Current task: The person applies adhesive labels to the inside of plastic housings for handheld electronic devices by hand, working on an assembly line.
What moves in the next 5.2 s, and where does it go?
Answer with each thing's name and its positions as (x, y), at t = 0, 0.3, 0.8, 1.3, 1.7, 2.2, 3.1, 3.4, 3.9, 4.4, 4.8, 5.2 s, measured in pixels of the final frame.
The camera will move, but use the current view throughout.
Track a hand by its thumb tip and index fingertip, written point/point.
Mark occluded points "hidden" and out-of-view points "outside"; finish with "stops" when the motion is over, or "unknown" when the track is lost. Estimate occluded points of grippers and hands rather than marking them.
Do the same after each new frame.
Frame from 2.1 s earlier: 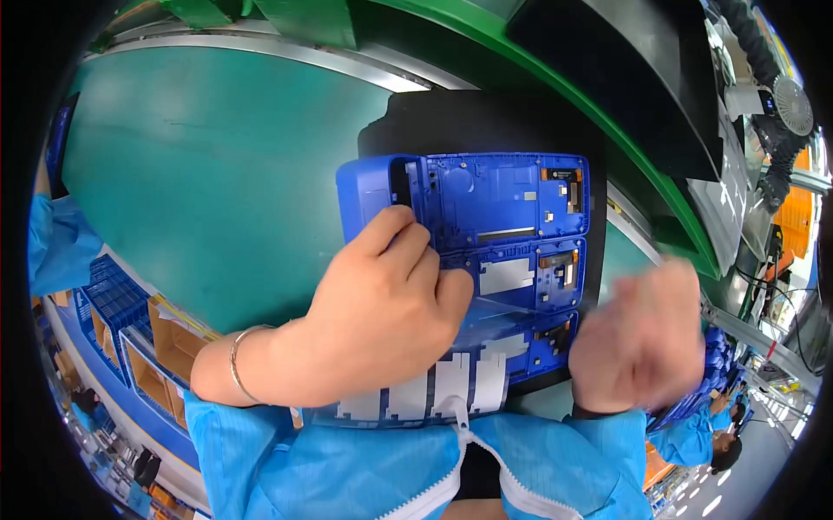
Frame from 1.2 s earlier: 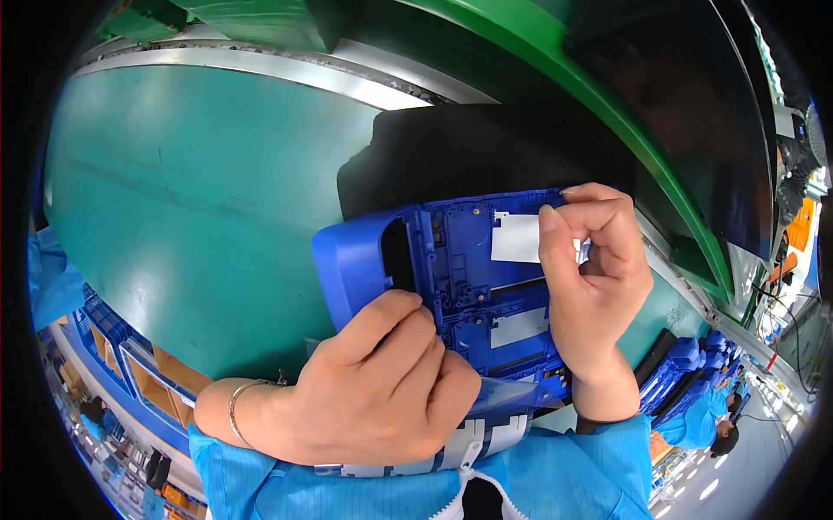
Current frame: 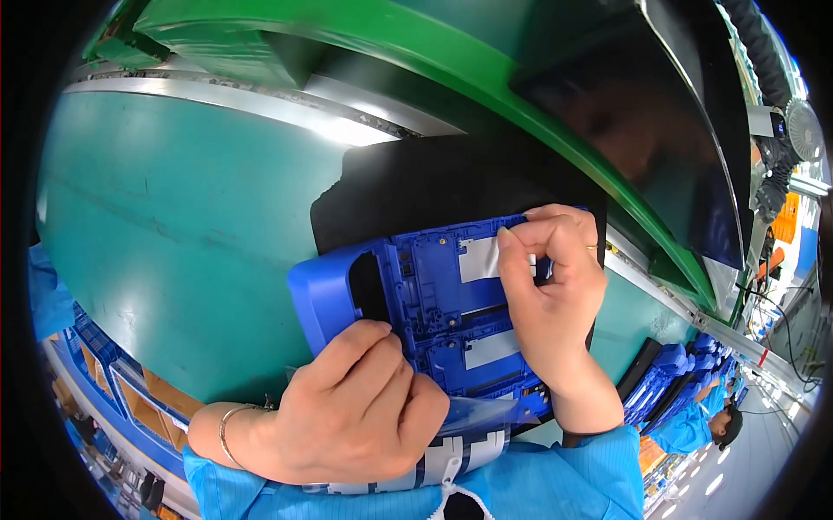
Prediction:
black tray with three blue housings: (449, 305) (463, 316) (475, 333) (576, 401) (625, 409) (638, 408) (649, 405) (643, 403) (653, 411) (666, 415) stops
clear backing sheet of labels: (436, 455) (416, 457) (356, 444) (450, 445) (530, 436) (454, 326) (432, 277) (394, 265) (405, 306) hidden hidden hidden
silver adhesive label: (483, 259) (479, 259) (502, 270) (653, 407) (648, 425) (649, 432) (660, 432) (652, 428) (656, 433) (654, 445) (654, 445) hidden
left hand: (403, 396)/(398, 390) (396, 397)/(393, 393) (287, 414)/(284, 413) (424, 461)/(390, 441) (578, 423)/(554, 395) (394, 310)/(393, 293) (346, 254)/(363, 231) (305, 239)/(325, 215) (325, 253)/(320, 263) (170, 204)/(167, 193) (176, 159)/(174, 150) (174, 184)/(171, 173)
right hand: (504, 243)/(511, 250) (511, 264)/(568, 235) (567, 323)/(599, 288) (564, 444)/(591, 410) (597, 448)/(600, 444) (603, 429)/(625, 443) (591, 385)/(611, 366) (593, 384)/(609, 365) (598, 392)/(614, 374) (476, 293)/(482, 271) (595, 344)/(608, 336) (779, 394)/(794, 389)

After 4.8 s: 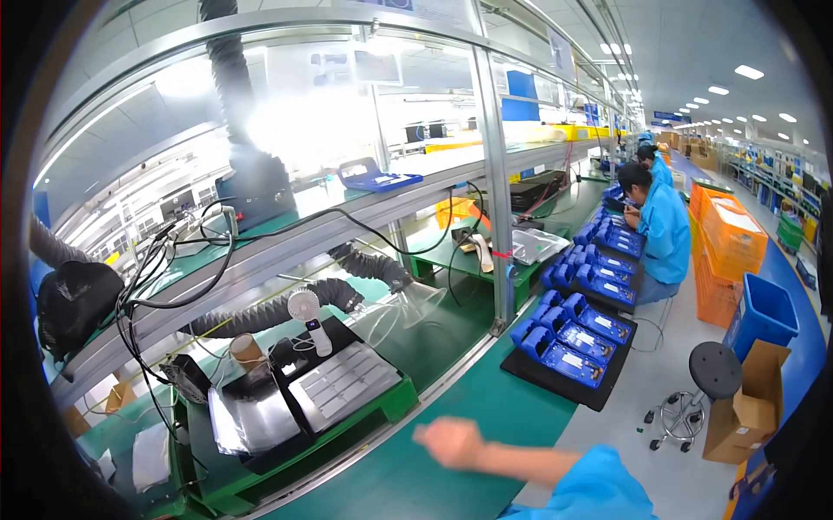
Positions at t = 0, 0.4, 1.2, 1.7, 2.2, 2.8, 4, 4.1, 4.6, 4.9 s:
black tray with three blue housings: hidden hidden hidden hidden hidden hidden hidden hidden outside (366, 511)
right hand: (437, 436)/(426, 430) (530, 185)/(522, 163) (424, 477)/(405, 463) (387, 500)/(366, 483) (398, 501)/(380, 488) (436, 484)/(419, 475) (409, 518)/(393, 515) outside outside (411, 464)/(401, 455)

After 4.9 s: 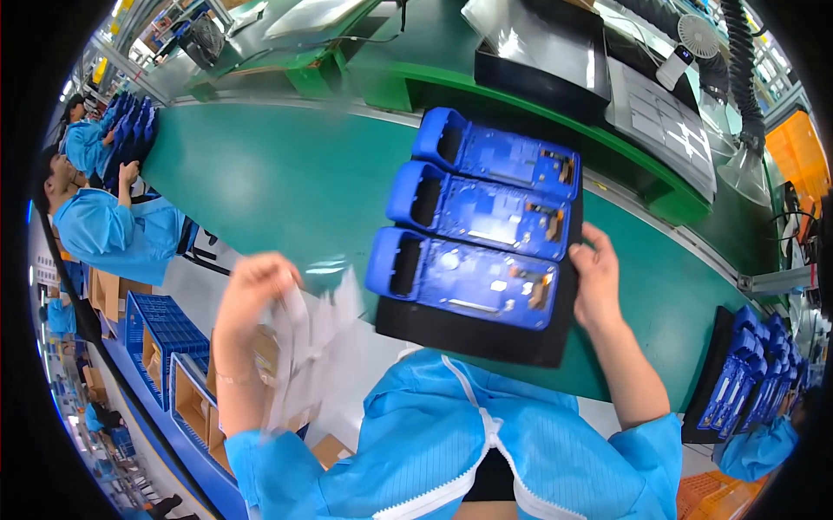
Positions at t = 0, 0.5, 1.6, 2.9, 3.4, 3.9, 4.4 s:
black tray with three blue housings: (484, 227) (509, 213) (509, 213) (509, 213) (507, 224) (501, 233) (501, 233)
clear backing sheet of labels: (312, 348) (489, 342) (467, 306) (482, 293) hidden hidden hidden
silver adhesive label: hidden hidden (481, 313) (530, 381) (580, 277) (509, 296) (509, 296)
left hand: (294, 280)/(296, 286) (492, 314)/(502, 291) (495, 304)/(513, 299) (481, 221)/(489, 216) (431, 316)/(448, 309) (450, 335)/(454, 320) (452, 336)/(456, 322)
right hand: (572, 246)/(574, 225) (536, 353)/(531, 284) (528, 311)/(523, 294) (539, 405)/(552, 397) (593, 254)/(594, 256) (520, 284)/(527, 278) (521, 285)/(528, 278)

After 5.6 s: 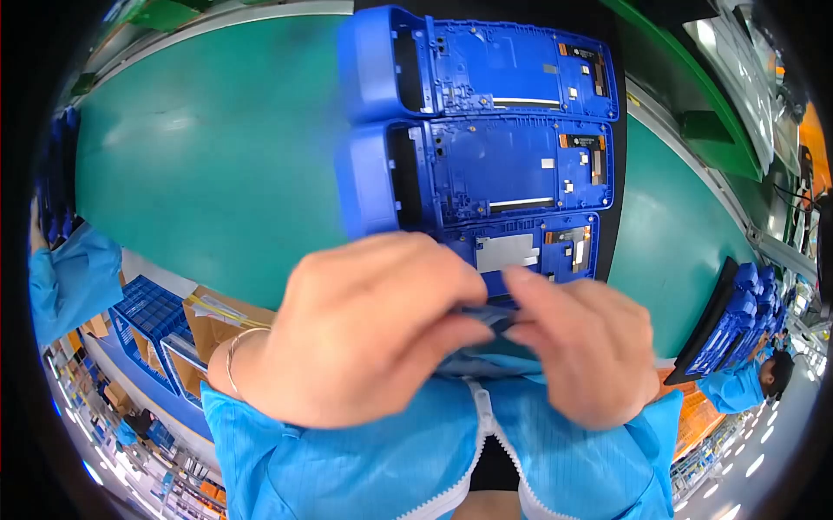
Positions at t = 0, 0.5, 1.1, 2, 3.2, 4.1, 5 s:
black tray with three blue housings: (484, 169) (484, 169) (501, 156) (478, 153) (484, 163) (487, 154) (487, 154)
clear backing sheet of labels: (484, 341) (446, 381) (511, 342) (520, 302) (519, 301) (533, 324) (516, 266)
silver adhesive label: (505, 252) (505, 252) (517, 249) (505, 247) (509, 249) (550, 294) hidden
silver adhesive label: hidden (480, 379) (619, 233) (511, 155) (515, 156) (525, 156) (525, 156)
left hand: (455, 326)/(459, 303) (491, 358)/(502, 352) (448, 287)/(461, 265) (453, 294)/(459, 273) (449, 292)/(455, 275) (489, 348)/(526, 301) (485, 269)/(487, 252)
right hand: (510, 345)/(526, 283) (502, 355)/(494, 342) (623, 221)/(635, 227) (537, 157)/(546, 157) (534, 161)/(544, 157) (565, 337)/(638, 256) (559, 243)/(574, 205)

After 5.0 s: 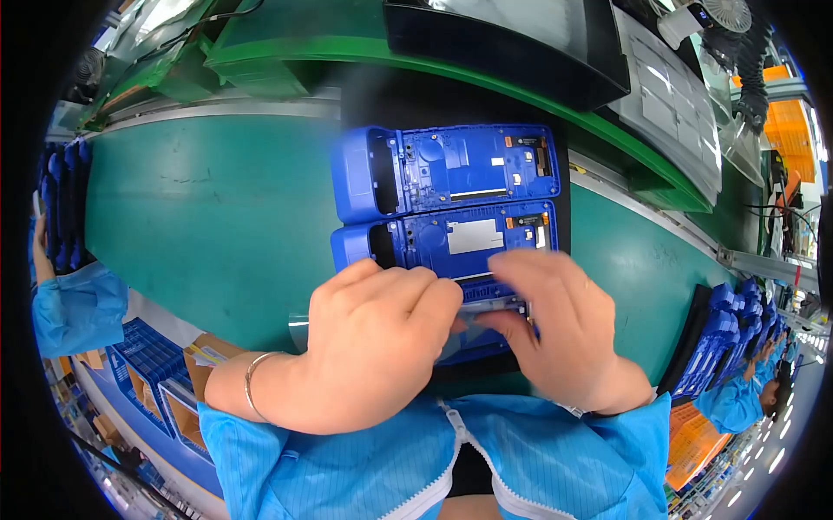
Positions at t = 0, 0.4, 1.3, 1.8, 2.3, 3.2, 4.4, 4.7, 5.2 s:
black tray with three blue housings: (450, 227) (450, 227) (454, 236) (456, 239) (455, 240) (450, 239) (448, 240) (446, 244) (449, 250)
clear backing sheet of labels: (462, 325) (460, 322) (400, 332) (409, 322) (408, 320) (409, 316) (407, 317) (404, 325) (313, 389)
silver adhesive label: hidden hidden (454, 300) (450, 289) (447, 286) (447, 283) (451, 282) (453, 289) (474, 336)
silver adhesive label: (475, 235) (475, 235) (477, 255) (476, 255) stops
left hand: (443, 328)/(439, 316) (438, 317)/(435, 309) (398, 326)/(386, 296) (402, 329)/(390, 295) (401, 330)/(387, 295) (402, 327)/(384, 293) (400, 327)/(383, 297) (400, 328)/(381, 298) (297, 345)/(291, 337)
right hand: (496, 305)/(498, 279) (487, 315)/(483, 280) (492, 176)/(504, 170) (493, 183)/(496, 175) (491, 181)/(493, 173) (489, 182)/(491, 173) (490, 185)/(493, 177) (496, 181)/(514, 168) (564, 244)/(592, 210)

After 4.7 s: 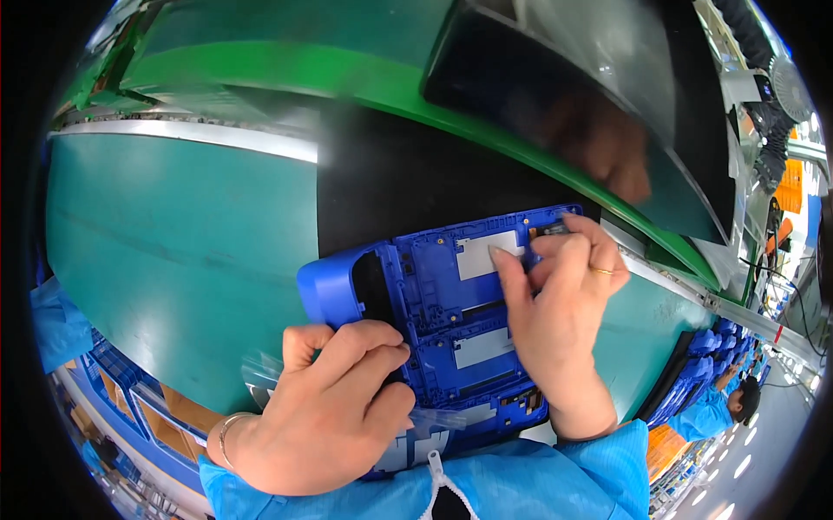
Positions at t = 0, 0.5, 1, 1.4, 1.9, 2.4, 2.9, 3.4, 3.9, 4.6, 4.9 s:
black tray with three blue housings: (687, 370) (687, 370) (687, 370) (687, 370) (687, 370) (687, 339) (706, 338) hidden hidden hidden hidden
black tray with three blue housings: (445, 312) (462, 344) (554, 407) (657, 406) (651, 373) (669, 394) (692, 385) hidden hidden hidden hidden
clear backing sheet of labels: (410, 435) (310, 473) (358, 479) (517, 470) (446, 413) (427, 390) (433, 378) (348, 385) (450, 350) (430, 357) (429, 361)
silver adhesive label: (471, 415) (473, 421) (493, 461) (622, 411) (636, 383) hidden hidden hidden hidden hidden hidden
silver adhesive label: (483, 347) (485, 343) (551, 411) (662, 419) (657, 392) (669, 412) (690, 400) hidden hidden hidden hidden
silver adhesive label: (485, 255) (493, 251) (611, 363) (688, 418) (672, 397) (682, 414) (700, 401) hidden hidden hidden hidden
left hand: (403, 432)/(384, 410) (289, 443)/(277, 422) (391, 476)/(364, 446) (592, 448)/(560, 417) (486, 386)/(459, 358) (446, 378)/(437, 347) (436, 375)/(427, 337) (305, 352)/(296, 345) (471, 325)/(463, 306) (465, 335)/(454, 315) (464, 339)/(454, 320)
right hand: (515, 251)/(542, 244) (573, 316)/(604, 275) (567, 425)/(595, 381) (640, 454)/(646, 446) (644, 421)/(638, 417) (636, 380)/(654, 363) (669, 378)/(682, 355) (675, 357)/(688, 351) (527, 249)/(506, 236) (490, 267)/(473, 265) (486, 272)/(471, 268)

